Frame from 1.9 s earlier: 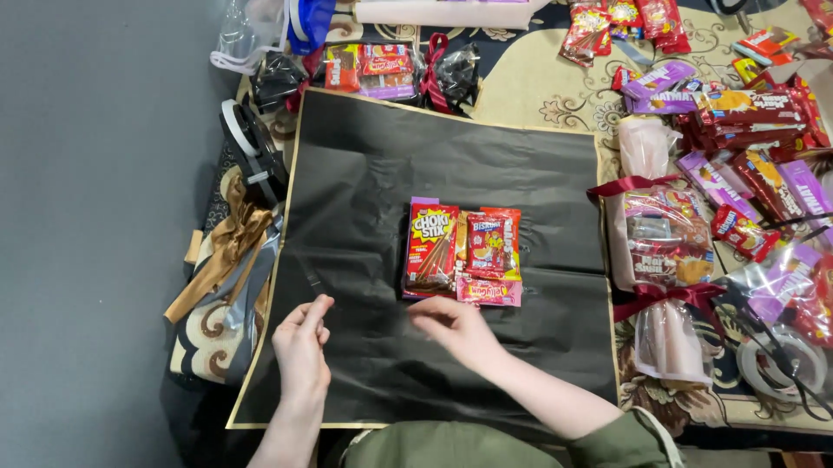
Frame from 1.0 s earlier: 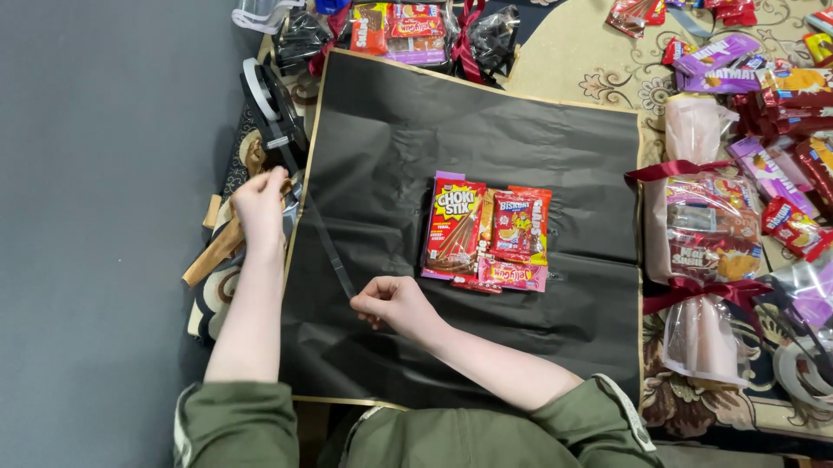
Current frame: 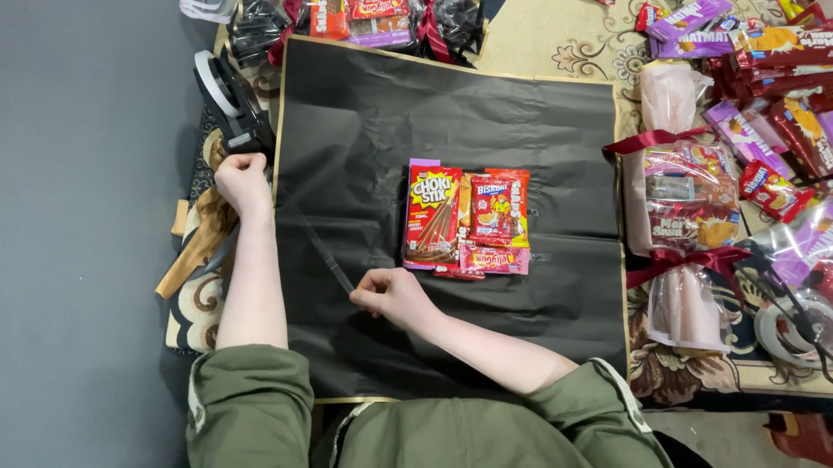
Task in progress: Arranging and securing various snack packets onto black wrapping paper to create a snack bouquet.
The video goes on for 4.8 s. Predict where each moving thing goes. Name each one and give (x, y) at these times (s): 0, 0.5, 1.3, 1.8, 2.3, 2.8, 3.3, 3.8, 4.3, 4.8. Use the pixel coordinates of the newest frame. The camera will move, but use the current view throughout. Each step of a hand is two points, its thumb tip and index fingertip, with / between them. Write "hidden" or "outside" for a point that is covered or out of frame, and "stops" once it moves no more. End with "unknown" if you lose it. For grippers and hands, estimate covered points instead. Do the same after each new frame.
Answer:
clear tape strip: (312, 234) (435, 229) (470, 254) stops
left hand: (259, 155)/(255, 154) (336, 191)/(330, 187) (381, 248)/(374, 244) (384, 250)/(379, 250) (387, 248)/(380, 252) (400, 252)/(394, 255) (386, 248)/(388, 239) (454, 225)/(452, 187) (487, 233)/(493, 201) (478, 230)/(485, 198)
right hand: (351, 298)/(356, 300) (529, 263)/(529, 269) (563, 263)/(569, 270) (561, 262)/(567, 268) (554, 262)/(562, 267) (539, 265)/(556, 267) (545, 260)/(547, 256) (523, 259)/(520, 236) (519, 250)/(517, 224) (520, 253)/(514, 229)

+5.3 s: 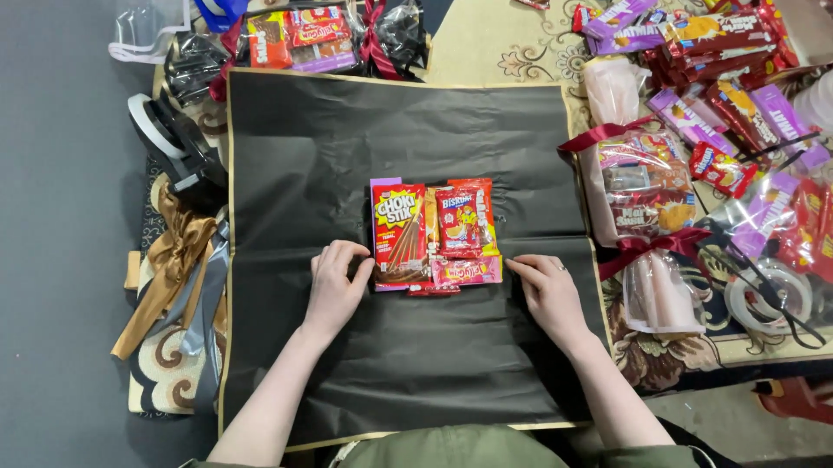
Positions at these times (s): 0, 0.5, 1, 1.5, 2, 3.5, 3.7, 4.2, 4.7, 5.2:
left hand: (371, 263)/(368, 259) (395, 280)/(395, 262) (417, 275)/(418, 266) (420, 281)/(414, 277) (435, 302)/(445, 273) (418, 276)/(424, 273) (423, 277)/(424, 274) (411, 262)/(407, 223) (336, 238)/(310, 204) (336, 234)/(308, 202)
right hand: (524, 275)/(507, 265) (501, 279)/(487, 268) (450, 285)/(436, 278) (449, 289)/(433, 279) (529, 275)/(512, 262) (469, 289)/(434, 281) (469, 291)/(432, 279) (461, 280)/(453, 245) (505, 231)/(511, 198) (509, 221)/(511, 188)

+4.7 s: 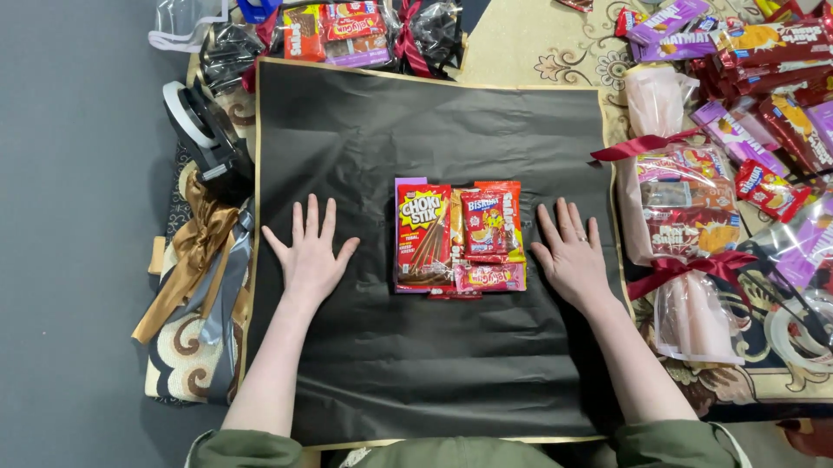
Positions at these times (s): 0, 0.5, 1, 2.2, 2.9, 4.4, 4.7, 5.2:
left hand: (357, 238)/(333, 203) (357, 235)/(330, 201) (400, 347)/(383, 283) (308, 438)/(345, 410) (316, 437)/(335, 410) (460, 325)/(471, 278) stops
right hand: (531, 243)/(540, 208) (536, 232)/(541, 199) (519, 344)/(514, 294) (459, 366)/(444, 331) (490, 448)/(466, 395) (533, 283)/(528, 265) (537, 282)/(524, 259) (522, 261)/(518, 235)

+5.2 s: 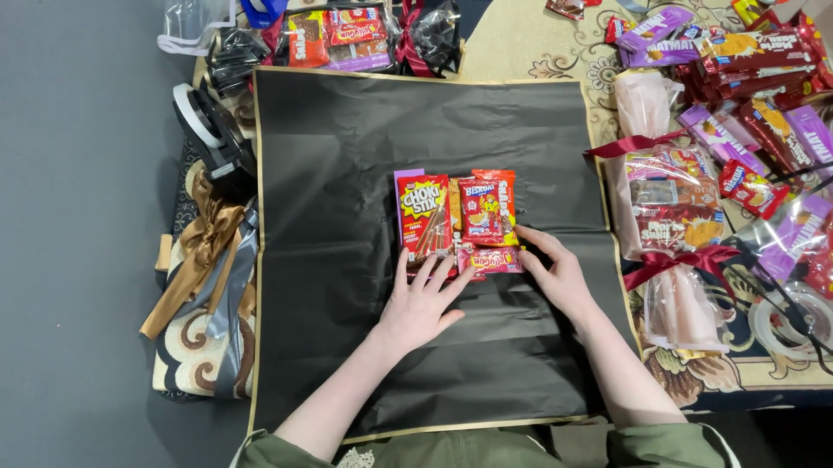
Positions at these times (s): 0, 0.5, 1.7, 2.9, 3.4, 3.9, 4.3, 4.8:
clear tape strip: hidden hidden (220, 164) (259, 242) (288, 256) (295, 261) (279, 261) (282, 256)
left hand: (464, 313)/(474, 269) (466, 309)/(475, 267) (205, 163)/(202, 158) (287, 268)/(286, 283) (313, 288)/(310, 312) (319, 290)/(320, 306) (226, 187)/(238, 192) (233, 181)/(234, 183)
right hand: (520, 254)/(516, 230) (517, 240)/(521, 225) (543, 245)/(537, 231) (311, 297)/(312, 283) (319, 300)/(329, 305) (331, 301)/(339, 309) (313, 323)/(320, 331) (320, 318)/(327, 326)

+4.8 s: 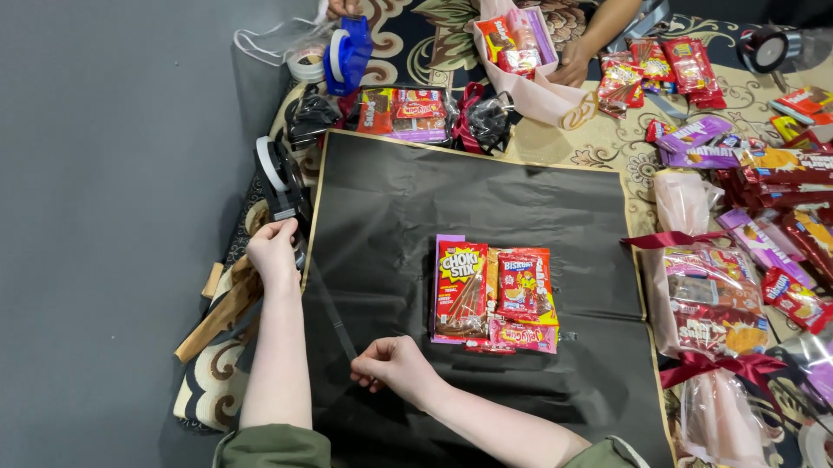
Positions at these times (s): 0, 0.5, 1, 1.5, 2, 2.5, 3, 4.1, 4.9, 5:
clear tape strip: (325, 296) (330, 303) (361, 298) (524, 306) (524, 303) (518, 306) (522, 299) stops
left hand: (294, 221)/(294, 223) (301, 231)/(301, 228) (314, 216)/(310, 212) (519, 215)/(519, 206) (523, 223)/(522, 221) (512, 241)/(516, 243) (513, 228)/(522, 238) (537, 289)/(523, 254) stops
right hand: (352, 363)/(358, 372) (356, 366)/(361, 375) (404, 374)/(409, 385) (534, 390)/(529, 396) (530, 377)/(524, 385) (519, 368)/(519, 385) (515, 362)/(522, 378) (535, 355)/(548, 353) (521, 355)/(523, 358) (526, 357)/(524, 364)

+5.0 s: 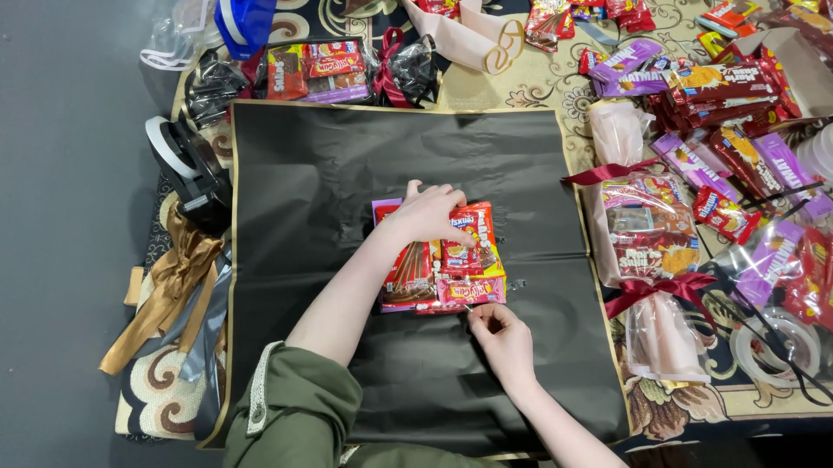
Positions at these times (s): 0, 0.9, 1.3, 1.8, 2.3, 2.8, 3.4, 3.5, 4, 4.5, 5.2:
left hand: (477, 246)/(460, 214) (455, 327)/(459, 325) (465, 330)/(461, 325) (463, 329)/(461, 350) (460, 329)/(457, 316) (451, 322)/(450, 313) (449, 326)/(461, 307) (452, 327)/(460, 308) (461, 339)/(460, 305) (460, 344)/(458, 304) (456, 342)/(450, 309)

